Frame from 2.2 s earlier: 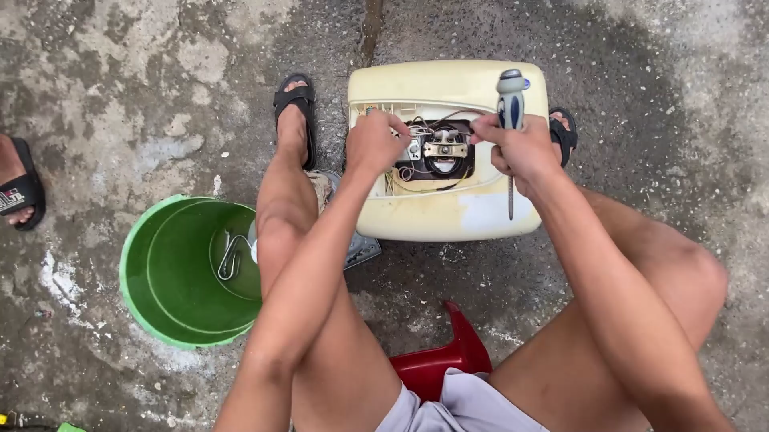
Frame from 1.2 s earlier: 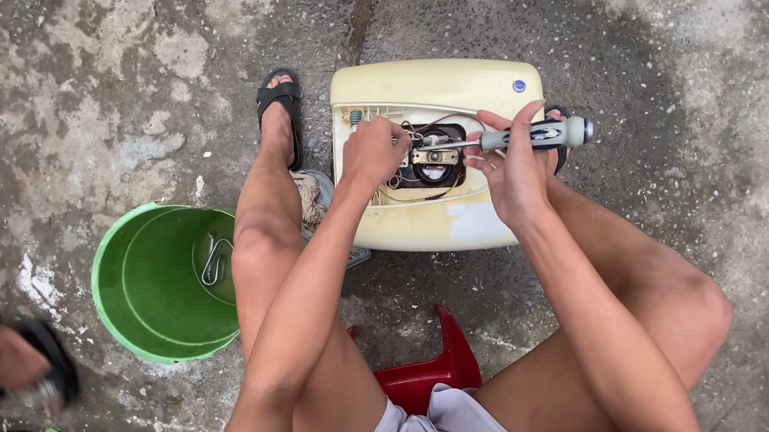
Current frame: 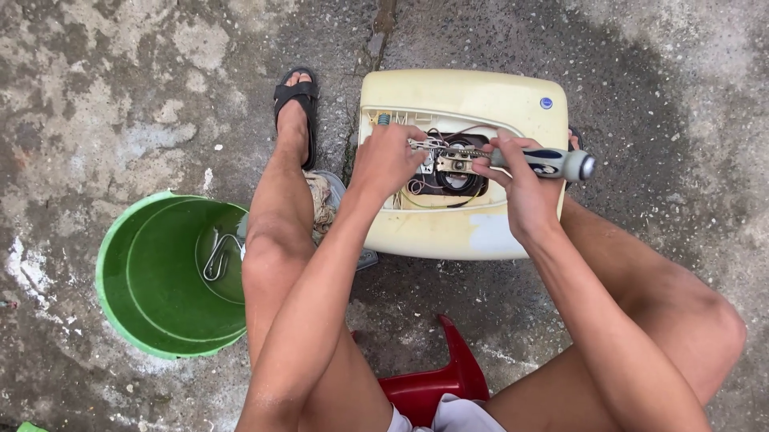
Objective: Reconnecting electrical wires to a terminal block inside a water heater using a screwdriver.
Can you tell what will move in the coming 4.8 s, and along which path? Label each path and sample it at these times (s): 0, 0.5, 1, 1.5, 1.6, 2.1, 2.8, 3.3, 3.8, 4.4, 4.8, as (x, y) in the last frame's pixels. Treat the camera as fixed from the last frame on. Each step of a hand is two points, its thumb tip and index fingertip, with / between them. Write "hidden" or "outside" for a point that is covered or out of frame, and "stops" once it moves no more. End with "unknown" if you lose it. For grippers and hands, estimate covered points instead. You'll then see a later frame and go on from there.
gray and blue screwdriver: (529, 161) (587, 164) (563, 174) (530, 182) (532, 180) (521, 186) (510, 192) (577, 163) (529, 157) (514, 146) (497, 150)
left hand: (421, 155)/(426, 145) (464, 152)/(470, 142) (484, 162)/(485, 170) (501, 180)/(510, 170) (500, 183)/(505, 180) (491, 201)/(497, 167) (484, 196)/(489, 182) (455, 188)/(455, 188) (468, 192)/(465, 201) (472, 178)/(464, 192) (473, 178)/(469, 196)
right hand: (501, 133)/(496, 142) (581, 133)/(556, 143) (549, 142)/(532, 164) (501, 167)/(493, 176) (500, 175)/(493, 175) (485, 195)/(498, 202) (484, 200)/(495, 202) (537, 168)/(540, 163) (502, 175)/(502, 168) (490, 165)/(490, 159) (486, 163)/(489, 164)

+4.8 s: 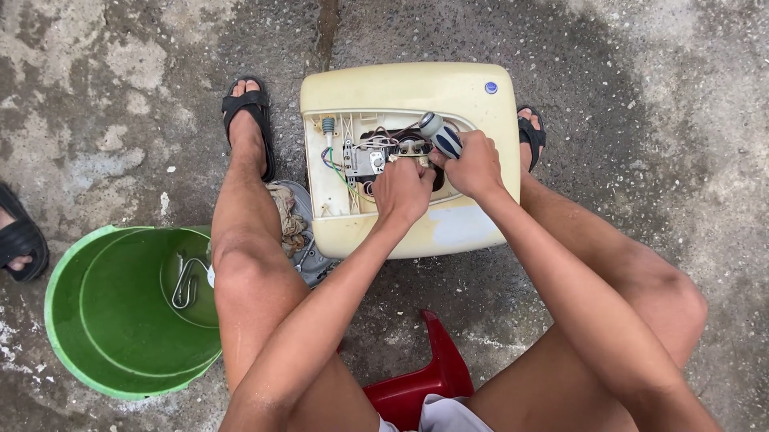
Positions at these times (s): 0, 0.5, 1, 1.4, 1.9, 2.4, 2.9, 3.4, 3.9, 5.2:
gray and blue screwdriver: (447, 142) (444, 148) (450, 142) (447, 148) (444, 154) (443, 154) (451, 146) (445, 152) (435, 154) (447, 154)
right hand: (439, 156)/(441, 157) (434, 162)/(438, 161) (438, 155)/(442, 157) (436, 159)/(445, 160) (442, 163)/(442, 162) (452, 165)/(442, 164) (443, 157)/(449, 159) (457, 160)/(448, 156) (458, 168)/(453, 168) (432, 165)/(445, 165)

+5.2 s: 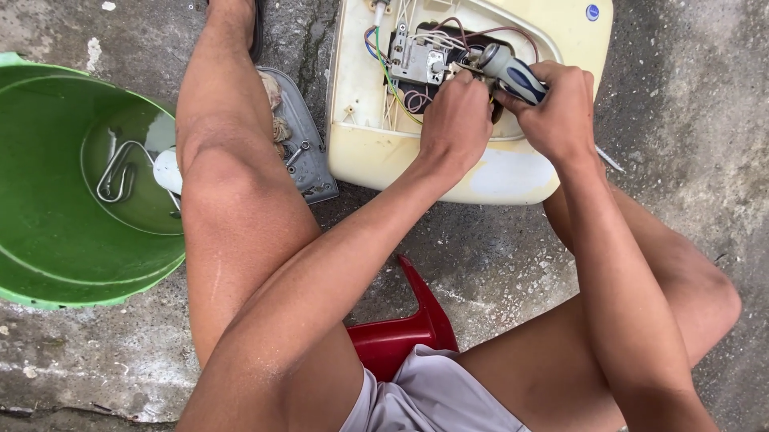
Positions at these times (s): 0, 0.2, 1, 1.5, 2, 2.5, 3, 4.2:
gray and blue screwdriver: (521, 82) (520, 79) (650, 56) (643, 125) (635, 111) (623, 107) (622, 108) (594, 71)
right hand: (497, 91)/(513, 96) (500, 92)/(524, 103) (604, 18)/(594, 51) (616, 103)/(596, 107) (616, 72)/(608, 89) (604, 68)/(598, 83) (604, 69)/(598, 87) (534, 70)/(541, 70)

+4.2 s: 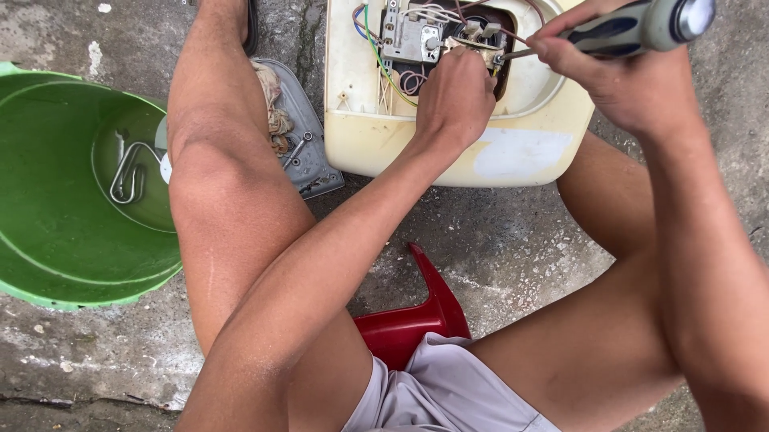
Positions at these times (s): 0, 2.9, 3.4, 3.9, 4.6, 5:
gray and blue screwdriver: (601, 34) hidden hidden (589, 28) (601, 14) (600, 21)
left hand: (487, 80)/(478, 93) (490, 77)/(486, 57) (494, 71)/(486, 55) (500, 72)/(489, 56) (503, 62)/(492, 62) (502, 63)/(490, 63)

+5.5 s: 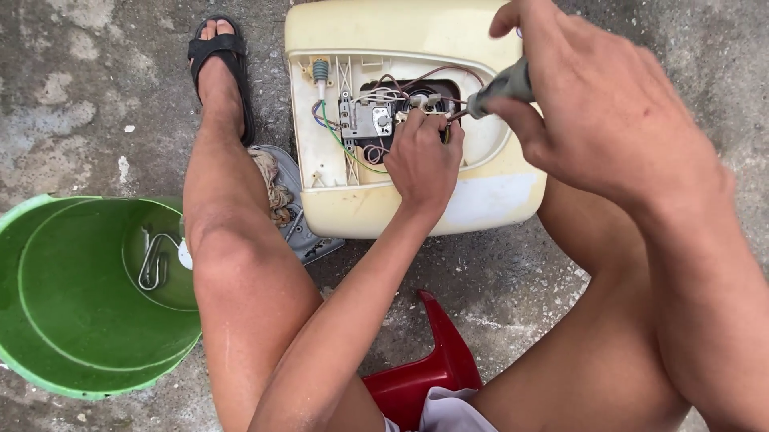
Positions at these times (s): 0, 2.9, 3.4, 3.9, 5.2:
gray and blue screwdriver: (502, 90) (480, 108) (505, 110) (493, 102) (466, 121)
right hand: (495, 98)/(514, 29) (499, 124)/(515, 95) (492, 139)/(520, 81) (485, 99)/(520, 112) (514, 98)/(539, 128)

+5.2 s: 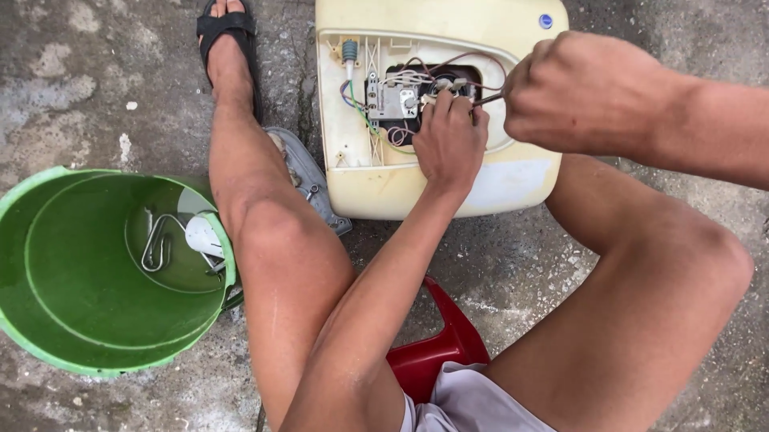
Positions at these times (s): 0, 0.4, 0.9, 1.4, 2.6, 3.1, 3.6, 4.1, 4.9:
gray and blue screwdriver: (497, 96) (531, 78) (493, 94) (548, 82) (515, 82) (514, 82) (604, 165) (476, 278) (430, 253)
left hand: (476, 105)/(467, 110) (476, 108)/(470, 109) (475, 103)/(467, 108) (474, 103)/(467, 106) (474, 102)/(466, 105) (470, 103)/(468, 104) (493, 71)/(496, 80) (238, 302)/(228, 280) (304, 227)/(307, 226)
right hand: (547, 75)/(570, 104) (515, 92)/(526, 65) (541, 78)/(558, 109) (513, 86)/(523, 74) (519, 80)/(528, 65) (516, 88)/(530, 74) (598, 177)/(583, 100) (483, 283)/(462, 260) (434, 241)/(418, 236)

